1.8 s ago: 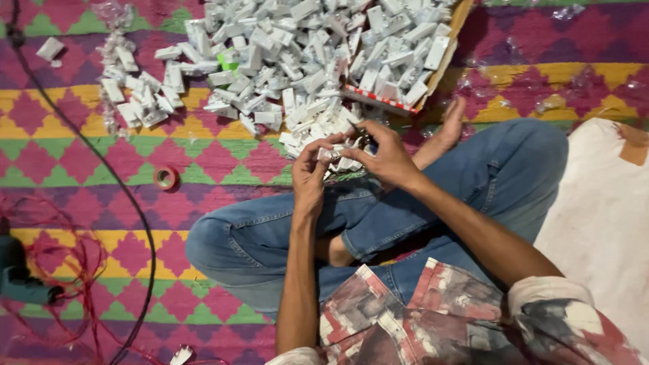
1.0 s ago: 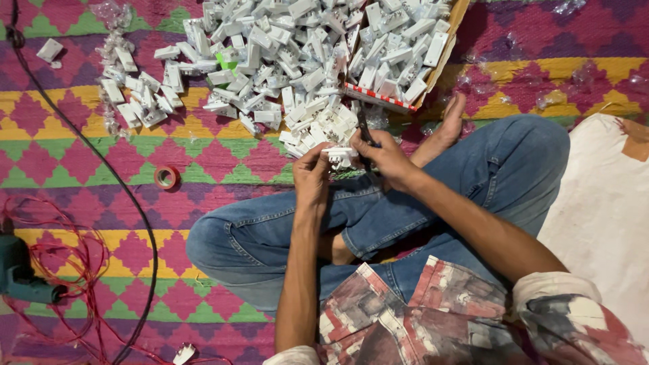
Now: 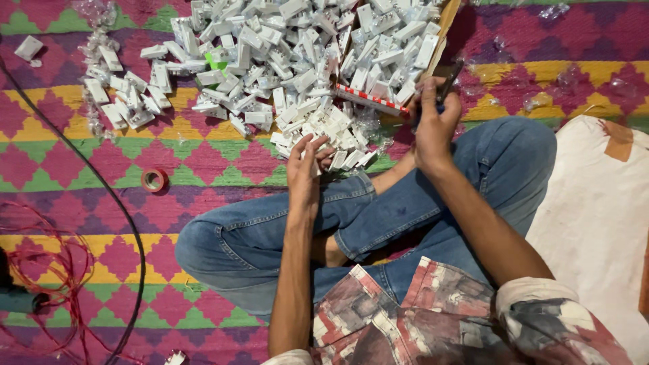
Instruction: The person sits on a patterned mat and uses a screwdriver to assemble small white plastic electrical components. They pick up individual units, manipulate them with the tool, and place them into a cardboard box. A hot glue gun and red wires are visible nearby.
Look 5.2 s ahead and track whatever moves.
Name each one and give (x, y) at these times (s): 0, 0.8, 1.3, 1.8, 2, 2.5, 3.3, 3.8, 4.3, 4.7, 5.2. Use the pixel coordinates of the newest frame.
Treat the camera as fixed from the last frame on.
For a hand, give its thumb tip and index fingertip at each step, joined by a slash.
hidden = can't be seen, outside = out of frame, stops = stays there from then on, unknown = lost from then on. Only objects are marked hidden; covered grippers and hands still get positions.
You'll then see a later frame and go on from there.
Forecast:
blue-handled cutting pliers: (442, 93) hidden hidden (379, 130) (392, 124) (367, 150) hidden hidden (337, 153) (344, 146) (344, 152)
white plastic switch: hidden hidden hidden (246, 128) (248, 125) (252, 118) (312, 153) (319, 151) (314, 145) (313, 147) (318, 154)
left hand: (309, 143)/(311, 134) (269, 150)/(288, 135) (281, 150)/(293, 146) (286, 146)/(281, 147) (257, 139)/(255, 122) (262, 120)/(249, 118) (318, 162)/(310, 143) (314, 158)/(318, 139) (307, 154)/(308, 133) (306, 157)/(309, 135) (308, 156)/(316, 139)
right hand: (430, 83)/(422, 87) (375, 139)/(378, 121) (378, 150)/(377, 128) (371, 138)/(375, 124) (380, 138)/(371, 125) (361, 153)/(348, 144) (362, 165)/(341, 121) (360, 167)/(344, 131) (353, 173)/(344, 148) (361, 163)/(346, 132) (366, 167)/(348, 122)

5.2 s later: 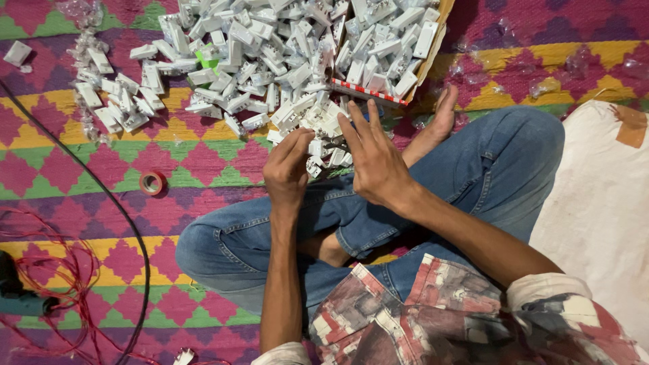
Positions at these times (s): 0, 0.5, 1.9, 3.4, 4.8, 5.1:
blue-handled cutting pliers: (341, 144) (341, 144) (355, 131) (339, 136) (347, 162) (346, 171)
white plastic switch: (313, 147) (316, 150) (325, 143) (325, 149) (325, 159) (322, 158)
left hand: (304, 149)/(311, 132) (307, 149)/(313, 136) (317, 152)/(323, 129) (316, 145)/(330, 155) (318, 142)/(330, 159) (317, 144)/(320, 157)
right hand: (364, 159)/(344, 113) (360, 160)/(345, 117) (334, 142)/(335, 135) (342, 147)/(341, 128) (346, 173)/(343, 151) (344, 180)/(338, 160)

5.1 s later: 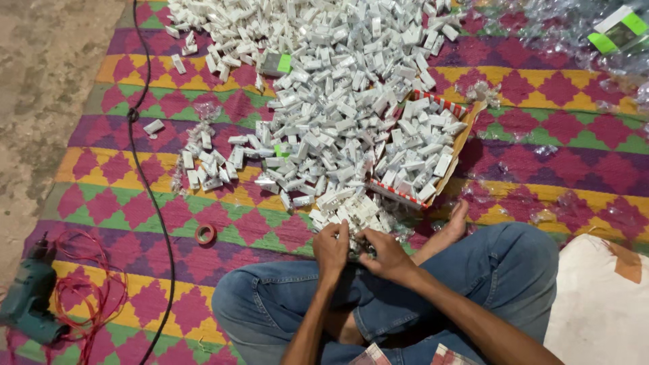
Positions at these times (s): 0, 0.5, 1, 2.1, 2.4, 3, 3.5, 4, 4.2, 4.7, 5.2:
blue-handled cutting pliers: (365, 245) (374, 218) (373, 218) (363, 245) (355, 255) (342, 311) (437, 204) (358, 228) (357, 232) (395, 201) (395, 200)
white plastic switch: (346, 231) (344, 228) (340, 225) (324, 233) (322, 235) (294, 231) (306, 233) (336, 227) (336, 223) (330, 225) (329, 210)
clear plastic wrapper: hidden hidden (340, 225) (338, 247) (337, 253) (335, 344) hidden hidden hidden hidden hidden
left hand: (344, 219)/(343, 231) (346, 218)/(346, 237) (355, 218)/(344, 221) (310, 207)/(325, 227) (304, 210)/(322, 228) (272, 210)/(286, 222) (284, 207)/(301, 221) (319, 206)/(334, 214) (323, 207)/(338, 215) (310, 204)/(333, 215) (323, 205)/(323, 197)
right hand: (362, 254)/(359, 235) (361, 225)/(361, 222) (360, 226)/(356, 224) (352, 250)/(350, 246) (351, 262)/(345, 247) (348, 316)/(337, 301) (445, 173)/(440, 167) (345, 240)/(346, 217) (342, 241)/(347, 229) (383, 205)/(389, 191) (383, 205)/(383, 199)

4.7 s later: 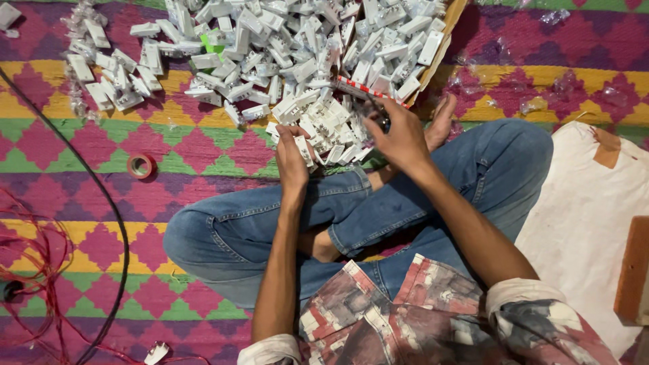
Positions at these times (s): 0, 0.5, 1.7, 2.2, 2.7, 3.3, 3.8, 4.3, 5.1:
blue-handled cutting pliers: (380, 115) (380, 113) (375, 130) (374, 134) (356, 149) hidden hidden (347, 141) (385, 133)
white plastic switch: (303, 149) (301, 130) hidden hidden hidden hidden hidden hidden hidden
white plastic switch: (256, 113) (256, 113) (256, 113) (272, 125) (288, 137) (339, 145) (344, 149) (339, 138) (283, 131)
clear plastic wrapper: hidden hidden hidden hidden (288, 135) hidden hidden (331, 139) (283, 131)
left hand: (276, 126)/(307, 136) (294, 126)/(293, 115) (289, 119)/(289, 105) (274, 120)/(264, 115) (294, 138)/(294, 124) (320, 158)/(333, 130) (316, 158)/(336, 136) (317, 156)/(333, 128) (281, 134)/(282, 120)
right hand: (366, 121)/(373, 102) (365, 121)/(366, 113) (371, 140)/(355, 120) (377, 155)/(355, 123) (364, 162)/(343, 128) (367, 164)/(355, 115) (362, 155)/(362, 149) (363, 145)/(362, 139) (388, 127)/(362, 110)

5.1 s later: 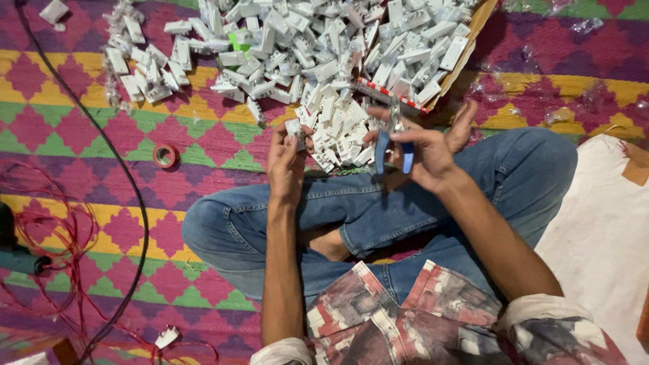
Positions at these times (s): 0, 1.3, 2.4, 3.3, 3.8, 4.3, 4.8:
blue-handled cutting pliers: (394, 140) hidden (351, 143) (373, 150) (366, 146) (365, 141) (368, 132)
white plastic switch: (295, 133) (306, 139) (316, 147) (311, 142) (323, 140) (335, 144) (335, 147)
clear plastic wrapper: (295, 133) (307, 139) (318, 148) (316, 142) (328, 140) (338, 144) (342, 148)
left hand: (293, 136)/(295, 122) (313, 141)/(306, 127) (329, 147)/(310, 143) (317, 140)/(301, 142) (329, 144)/(315, 134) (332, 152)/(330, 142) (332, 150)/(333, 133)
right hand: (397, 134)/(372, 116) (384, 165)/(363, 128) (372, 145)/(366, 121) (370, 156)/(366, 149) (346, 153)/(350, 142) (348, 145)/(352, 137) (353, 141)/(345, 144)

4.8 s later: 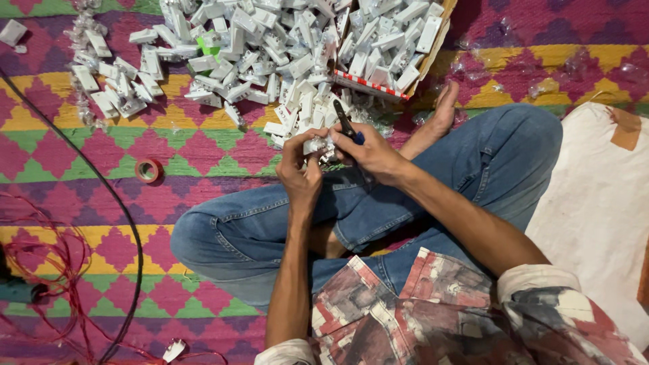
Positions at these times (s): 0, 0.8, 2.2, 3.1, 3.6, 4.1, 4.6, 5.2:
blue-handled cutting pliers: (347, 128) (340, 146) (354, 129) (342, 143) (339, 149) (367, 119) (368, 114) (409, 97)
white plastic switch: (315, 146) (312, 140) (320, 139) (317, 144) (304, 141) (291, 137) stops
clear plastic wrapper: (322, 146) (314, 140) (323, 139) (323, 146) (317, 149) (351, 118) (351, 119) (384, 104)
left hand: (312, 149)/(311, 133) (320, 144)/(315, 128) (327, 145)/(322, 124) (316, 145)/(314, 131) (297, 137)/(298, 129) (281, 143)/(281, 121) (284, 137)/(284, 115) (285, 140)/(285, 116)
right hand: (332, 138)/(325, 142) (338, 152)/(336, 133) (337, 137)/(340, 123) (333, 150)/(333, 135) (333, 156)/(331, 141) (353, 126)/(348, 126) (358, 122)/(349, 124) (388, 103)/(398, 101)

